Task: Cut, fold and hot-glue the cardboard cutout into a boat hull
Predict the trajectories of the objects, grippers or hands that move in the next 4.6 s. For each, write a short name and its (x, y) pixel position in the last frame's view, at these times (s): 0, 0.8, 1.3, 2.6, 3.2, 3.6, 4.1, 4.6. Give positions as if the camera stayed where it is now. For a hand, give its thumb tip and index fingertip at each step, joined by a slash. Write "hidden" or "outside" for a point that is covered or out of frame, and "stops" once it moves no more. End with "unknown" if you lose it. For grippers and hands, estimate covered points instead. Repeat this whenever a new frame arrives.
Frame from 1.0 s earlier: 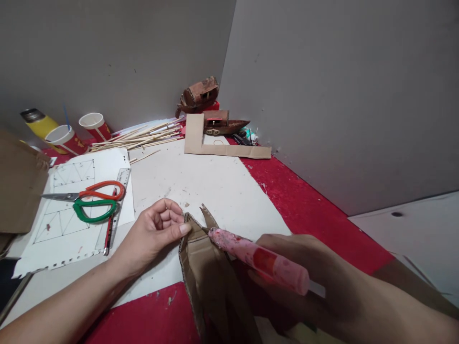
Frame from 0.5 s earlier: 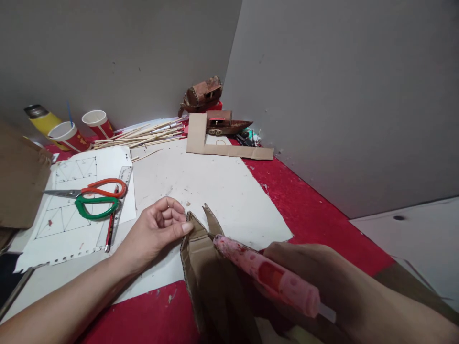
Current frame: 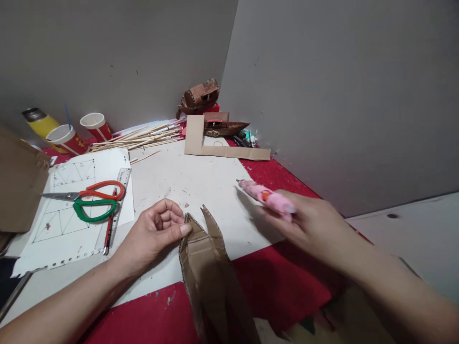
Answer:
pink hot glue gun: (270, 200) (252, 214) stops
cardboard boat hull cutout: (212, 282) (215, 285) (218, 283) (219, 286) (219, 287) stops
left hand: (192, 226)/(183, 221) (195, 227)/(186, 227) (196, 228)/(185, 223) (194, 227)/(184, 206) (196, 233)/(194, 220) (197, 237)/(197, 220) (195, 237)/(196, 227) (198, 239)/(197, 231)
right hand: (261, 211)/(269, 219) (215, 228)/(217, 243) (210, 224)/(212, 241) (204, 225)/(200, 237) (199, 233)/(198, 234) (202, 231)/(200, 238) (199, 237)/(196, 236) (213, 245)/(212, 257)

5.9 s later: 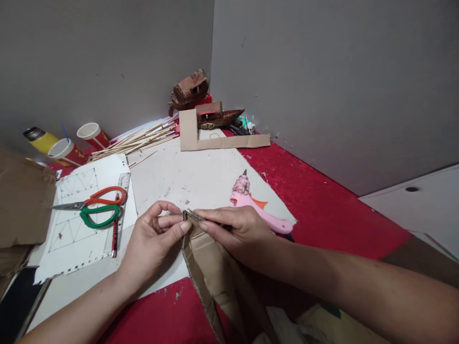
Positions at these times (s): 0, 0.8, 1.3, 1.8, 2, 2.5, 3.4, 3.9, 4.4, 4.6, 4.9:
left hand: (192, 223)/(180, 214) (195, 225)/(186, 219) (193, 225)/(183, 216) (195, 227)/(191, 215) (195, 227)/(190, 215) (194, 228)/(188, 218) (195, 229)/(192, 217) (194, 227)/(189, 217) (188, 217)/(181, 209) (188, 220)/(183, 213) (184, 217)/(180, 210)
right hand: (202, 224)/(186, 218) (201, 224)/(191, 223) (203, 225)/(191, 230) (202, 224)/(190, 231) (202, 224)/(190, 231) (201, 226)/(199, 226) (200, 227)/(204, 227) (216, 204)/(219, 219) (209, 230)/(223, 240) (212, 230)/(225, 241) (206, 235)/(214, 244)

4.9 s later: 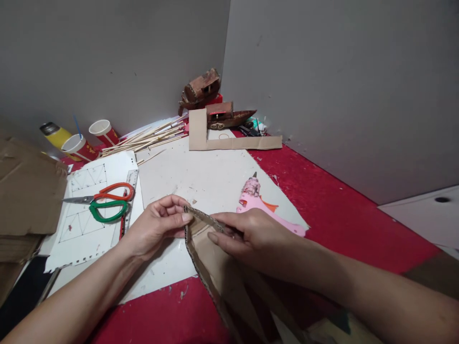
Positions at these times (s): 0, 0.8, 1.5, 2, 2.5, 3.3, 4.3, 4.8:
cardboard boat hull cutout: (229, 271) (213, 256) (214, 260) (212, 265) (214, 269) (219, 273) (222, 272) (224, 277)
left hand: (193, 215)/(188, 208) (186, 211)/(183, 206) (191, 218)/(188, 212) (191, 216)/(187, 207) (194, 216)/(183, 203) (199, 216)/(187, 204) (196, 219)/(201, 212) (196, 224)/(202, 216)
right hand: (214, 234)/(221, 244) (198, 216)/(190, 209) (193, 218)/(194, 219) (205, 217)/(201, 216) (206, 221)/(206, 232) (201, 221)/(199, 226) (201, 219)/(195, 219) (202, 221)/(196, 225)

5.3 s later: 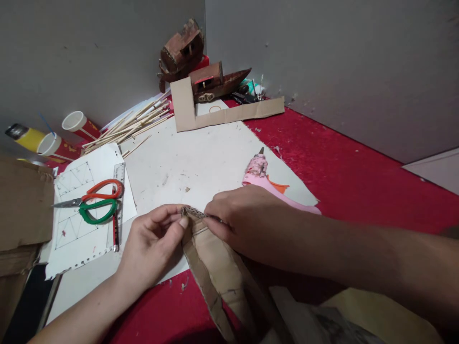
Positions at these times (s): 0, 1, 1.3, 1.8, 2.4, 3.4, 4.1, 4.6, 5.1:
cardboard boat hull cutout: (222, 270) (221, 272) (221, 272) (220, 274) (220, 274) (189, 203) (201, 265) (201, 260) (197, 262)
left hand: (191, 218)/(193, 213) (190, 216)/(194, 212) (189, 218)/(196, 210) (191, 216)/(193, 205) (193, 219)/(195, 212) (139, 181)/(139, 180) (174, 204)/(177, 199) (177, 210)/(159, 183) (186, 214)/(193, 224)
right hand: (211, 220)/(219, 229) (204, 219)/(203, 227) (202, 220)/(203, 227) (202, 219)/(200, 228) (200, 219)/(199, 225) (234, 128)/(247, 154) (197, 220)/(196, 221) (206, 208)/(217, 218) (198, 212)/(214, 226)

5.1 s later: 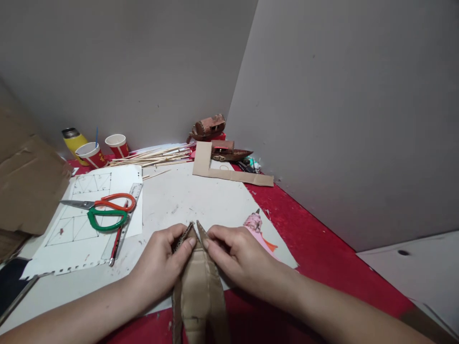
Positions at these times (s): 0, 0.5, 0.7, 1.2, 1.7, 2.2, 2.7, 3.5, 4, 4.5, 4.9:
cardboard boat hull cutout: (199, 289) (200, 294) (200, 296) (200, 297) (201, 298) (201, 302) (204, 306) (206, 304) (207, 307) stops
left hand: (198, 239)/(200, 251) (198, 240)/(197, 257) (198, 241)/(197, 259) (199, 239)/(200, 255) (199, 241)/(201, 258) (201, 248)/(201, 268) (203, 252)/(200, 274) (207, 258)/(213, 259) (194, 246)/(200, 249) (193, 248)/(200, 250) (192, 246)/(197, 254)
right hand: (207, 242)/(219, 257) (205, 247)/(210, 263) (205, 248)/(213, 263) (206, 246)/(204, 253) (205, 245)/(199, 254) (206, 249)/(201, 262) (208, 252)/(204, 267) (207, 245)/(200, 249) (207, 249)/(202, 253) (207, 251)/(203, 259) (206, 253)/(205, 262)

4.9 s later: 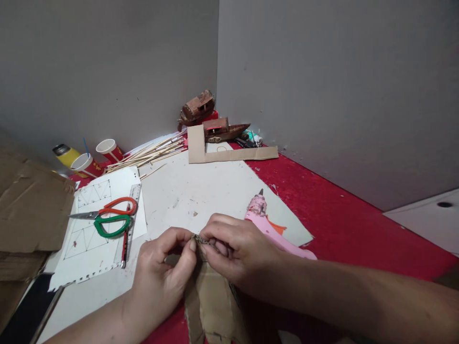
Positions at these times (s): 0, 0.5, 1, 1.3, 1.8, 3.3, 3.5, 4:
cardboard boat hull cutout: (214, 302) (212, 299) (212, 299) (214, 298) (214, 328) outside outside outside
left hand: (191, 241)/(196, 249) (194, 243)/(208, 241) (196, 244)/(207, 232) (200, 243)/(212, 234) (202, 241)/(199, 220) outside outside (208, 297)/(218, 308)
right hand: (207, 245)/(206, 255) (207, 246)/(207, 258) (209, 244)/(204, 253) (209, 240)/(207, 254) (205, 251)/(200, 252) (220, 238)/(217, 234) (217, 329)/(227, 326) outside/(198, 343)

